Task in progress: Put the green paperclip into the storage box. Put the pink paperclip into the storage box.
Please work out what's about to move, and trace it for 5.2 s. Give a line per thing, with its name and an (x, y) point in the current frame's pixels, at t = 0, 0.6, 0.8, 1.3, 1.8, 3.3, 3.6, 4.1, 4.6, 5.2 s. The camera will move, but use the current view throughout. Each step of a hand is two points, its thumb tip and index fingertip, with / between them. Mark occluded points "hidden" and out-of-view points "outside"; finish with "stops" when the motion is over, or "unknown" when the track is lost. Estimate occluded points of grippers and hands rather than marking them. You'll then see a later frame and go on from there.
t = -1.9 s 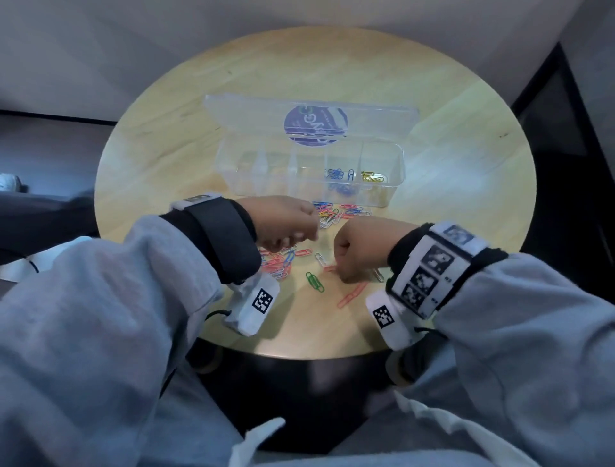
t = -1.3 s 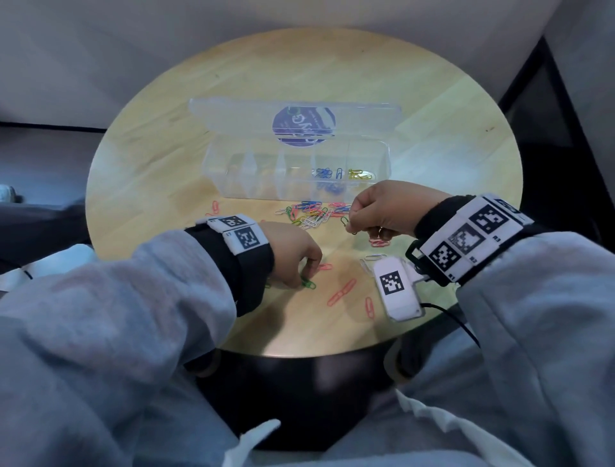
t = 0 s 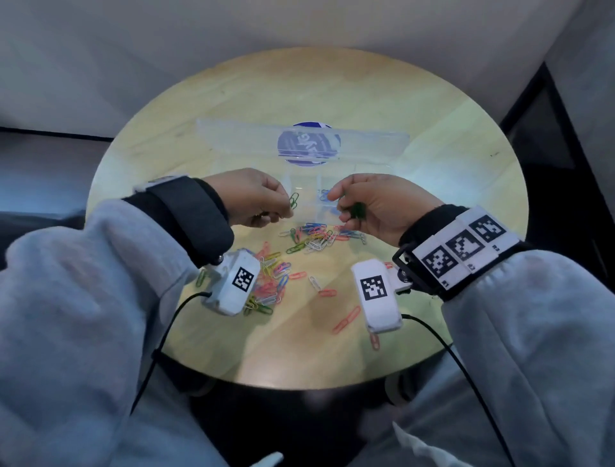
bunch of green paperclips: (357, 210) (319, 182) (301, 193) stops
bunch of pink paperclips: (383, 266) (383, 266) (383, 266) (383, 266) (383, 266) (383, 248) (384, 261) hidden hidden hidden
bunch of pink paperclips: (327, 292) (327, 292) (327, 292) (327, 292) (330, 292) hidden (345, 300) hidden hidden (343, 278)
pink paperclip: (374, 340) (374, 340) (374, 340) (374, 340) (374, 340) (374, 340) (374, 340) (374, 340) (376, 335) (383, 320)
left hand: (286, 217)/(282, 212) (304, 170)/(299, 163) (305, 163)/(307, 159) (316, 238)/(327, 229) (338, 288)/(334, 281) (346, 316)/(343, 312) (341, 303)/(339, 299) (349, 293)/(356, 289) (356, 299)/(358, 295) (341, 283)/(341, 281)
right hand: (344, 203)/(334, 198) (327, 166)/(310, 154) (322, 167)/(306, 155) (370, 208)/(360, 207) (389, 268)/(382, 261) (385, 256)/(380, 256) (389, 265)/(383, 268) (384, 326)/(367, 327) (377, 336)/(372, 325) (384, 315)/(387, 315)

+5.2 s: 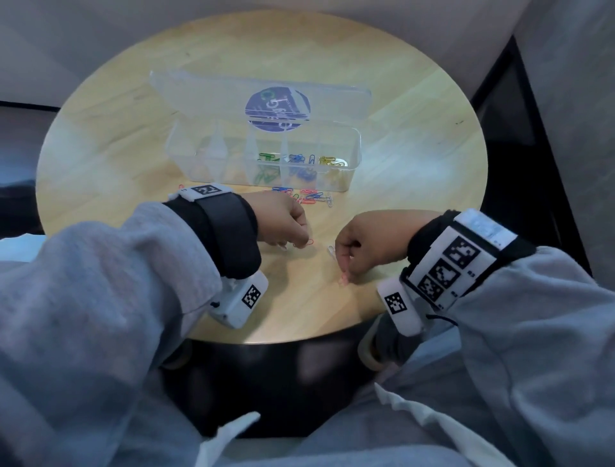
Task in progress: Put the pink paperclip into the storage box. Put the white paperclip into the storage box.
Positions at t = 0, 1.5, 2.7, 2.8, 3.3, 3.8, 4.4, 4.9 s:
bunch of pink paperclips: hidden (254, 134) (234, 154) stops
bunch of pink paperclips: (308, 240) (206, 138) (234, 154) stops
bunch of white paperclips: (283, 247) (283, 247) (283, 247) (283, 247) (282, 244) (278, 204) hidden hidden
bunch of white paperclips: (336, 247) (336, 247) (336, 247) (336, 247) (326, 253) (325, 251) (340, 239) (397, 191)
left hand: (305, 243)/(304, 240) (192, 98)/(207, 108) (275, 238)/(284, 232) (280, 240)/(281, 236) (274, 242)/(276, 241) (287, 196)/(294, 194) (304, 198)/(327, 187) (318, 196)/(325, 195)
right hand: (345, 273)/(348, 272) (255, 124)/(229, 111) (333, 253)/(345, 240) (332, 253)/(344, 244) (331, 254)/(341, 256) (334, 249)/(338, 248) (342, 237)/(336, 238) (372, 177)/(378, 174)

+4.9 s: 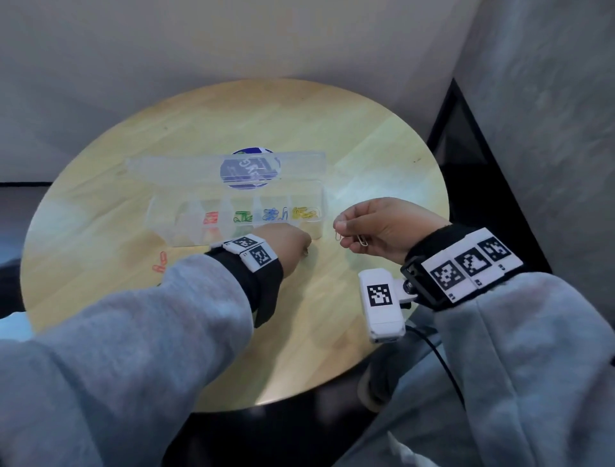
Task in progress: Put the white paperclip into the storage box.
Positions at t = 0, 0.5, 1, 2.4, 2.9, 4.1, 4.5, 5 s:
bunch of white paperclips: hidden (289, 261) hidden hidden hidden (211, 251) hidden hidden
bunch of white paperclips: (359, 240) (352, 248) (347, 250) hidden hidden (311, 264) hidden hidden
left hand: (293, 247)/(301, 244) (282, 256)/(287, 251) (285, 274)/(282, 273) (252, 269)/(251, 265) (265, 270)/(258, 266) (224, 244)/(208, 235) (243, 258)/(246, 255) (249, 262)/(256, 260)
right hand: (335, 229)/(340, 227) (325, 237)/(329, 235) (336, 237)/(336, 235) (292, 258)/(287, 262) (294, 264)/(291, 258) (299, 255)/(292, 260) (290, 264)/(277, 239) (302, 268)/(295, 259)

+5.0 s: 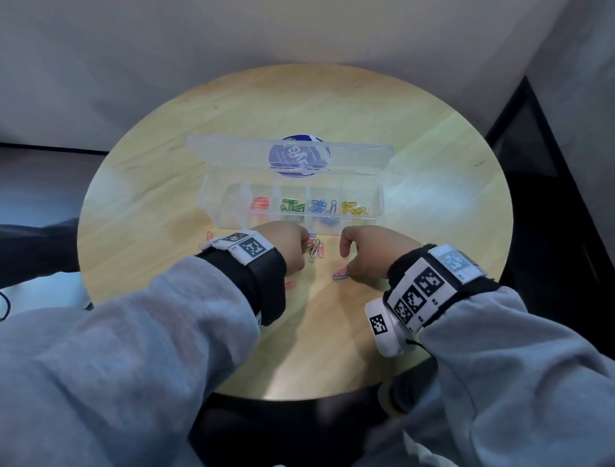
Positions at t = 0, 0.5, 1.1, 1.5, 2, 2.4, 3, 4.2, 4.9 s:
blue paperclip: (339, 274) (331, 323) stops
left hand: (296, 254)/(302, 251) (306, 253)/(302, 252) (296, 271)/(294, 270) (298, 256)/(294, 246) (302, 252)/(308, 252) (301, 264)/(312, 258) (316, 263)/(318, 260) (250, 248)/(261, 238) (262, 282)/(274, 275)
right hand: (351, 266)/(344, 256) (348, 272)/(352, 274) (341, 279)/(337, 267) (344, 278)/(343, 276) (363, 268)/(356, 270) (360, 273)/(351, 270) (351, 288)/(353, 290) (334, 249)/(330, 255) (327, 258)/(321, 253)

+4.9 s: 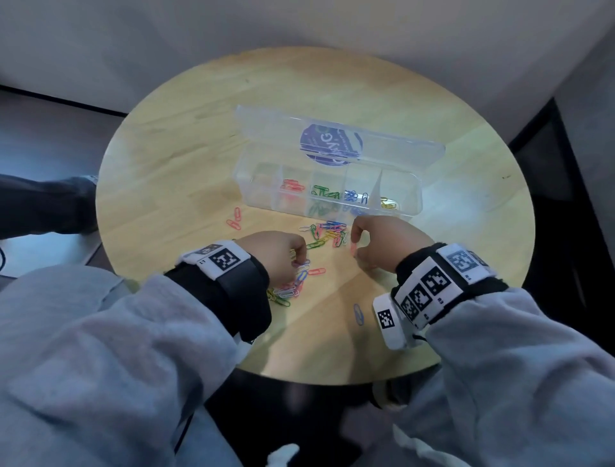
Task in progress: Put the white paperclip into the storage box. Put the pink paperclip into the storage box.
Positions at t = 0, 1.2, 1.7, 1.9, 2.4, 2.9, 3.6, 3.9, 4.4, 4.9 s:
bunch of white paperclips: hidden hidden hidden (281, 253) (228, 187) (255, 162) (263, 179) stops
bunch of white paperclips: hidden hidden hidden hidden (328, 208) (275, 165) (263, 179) stops
pink paperclip: (367, 270) (367, 270) (367, 270) (367, 270) (367, 270) (367, 270) (367, 270) (367, 270) (351, 272) (348, 276)
pink paperclip: (316, 272) (316, 272) (316, 272) (316, 272) (316, 272) (316, 272) (316, 272) (318, 272) (322, 272) (318, 223)
left hand: (292, 265)/(304, 259) (297, 276)/(297, 271) (301, 260)/(297, 263) (294, 242)/(291, 244) (232, 166)/(239, 164) (232, 103)/(262, 129) (322, 242)/(324, 234) (318, 264)/(315, 259) (315, 271)/(314, 271) (314, 230)/(306, 217)
right hand: (358, 249)/(353, 244) (364, 257)/(358, 255) (363, 267)/(370, 265) (360, 260)/(360, 257) (318, 190)/(303, 188) (278, 155)/(265, 138) (386, 254)/(386, 256) (384, 274)/(393, 283) (352, 265)/(363, 254) (353, 268)/(358, 266)

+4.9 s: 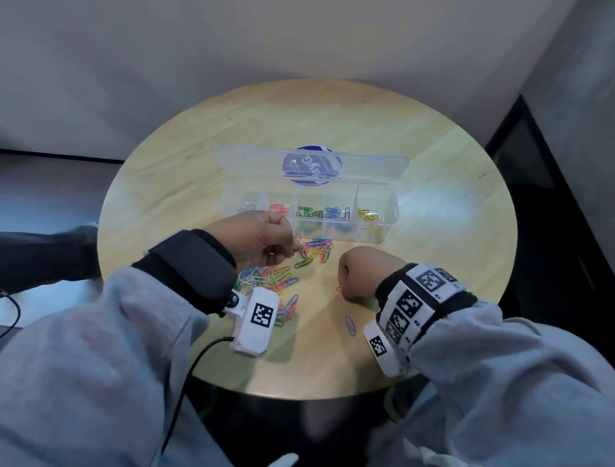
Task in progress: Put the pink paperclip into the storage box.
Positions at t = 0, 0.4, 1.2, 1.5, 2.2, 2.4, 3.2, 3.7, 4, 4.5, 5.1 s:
pink paperclip: (339, 289) (353, 279) (382, 256) (382, 263) hidden hidden hidden hidden hidden hidden hidden
pink paperclip: (297, 243) (283, 250) hidden hidden (283, 253) (271, 251) hidden hidden hidden hidden hidden
left hand: (296, 250)/(285, 239) (290, 240)/(304, 241) (320, 249)/(319, 249) (320, 250)/(323, 250) (285, 244)/(290, 243) (276, 242)/(285, 240) (304, 254)/(311, 255) (305, 262)/(294, 257) (294, 269)/(295, 262) (304, 271)/(300, 263) (305, 271)/(297, 267)
right hand: (341, 281)/(347, 279) (349, 284)/(342, 282) (365, 247)/(361, 253) (360, 250)/(360, 257) (337, 258)/(318, 241) (337, 257)/(318, 240) (348, 267)/(339, 269) (346, 275)/(348, 274) (343, 274)/(349, 276) (350, 280)/(348, 275) (352, 267)/(353, 267)

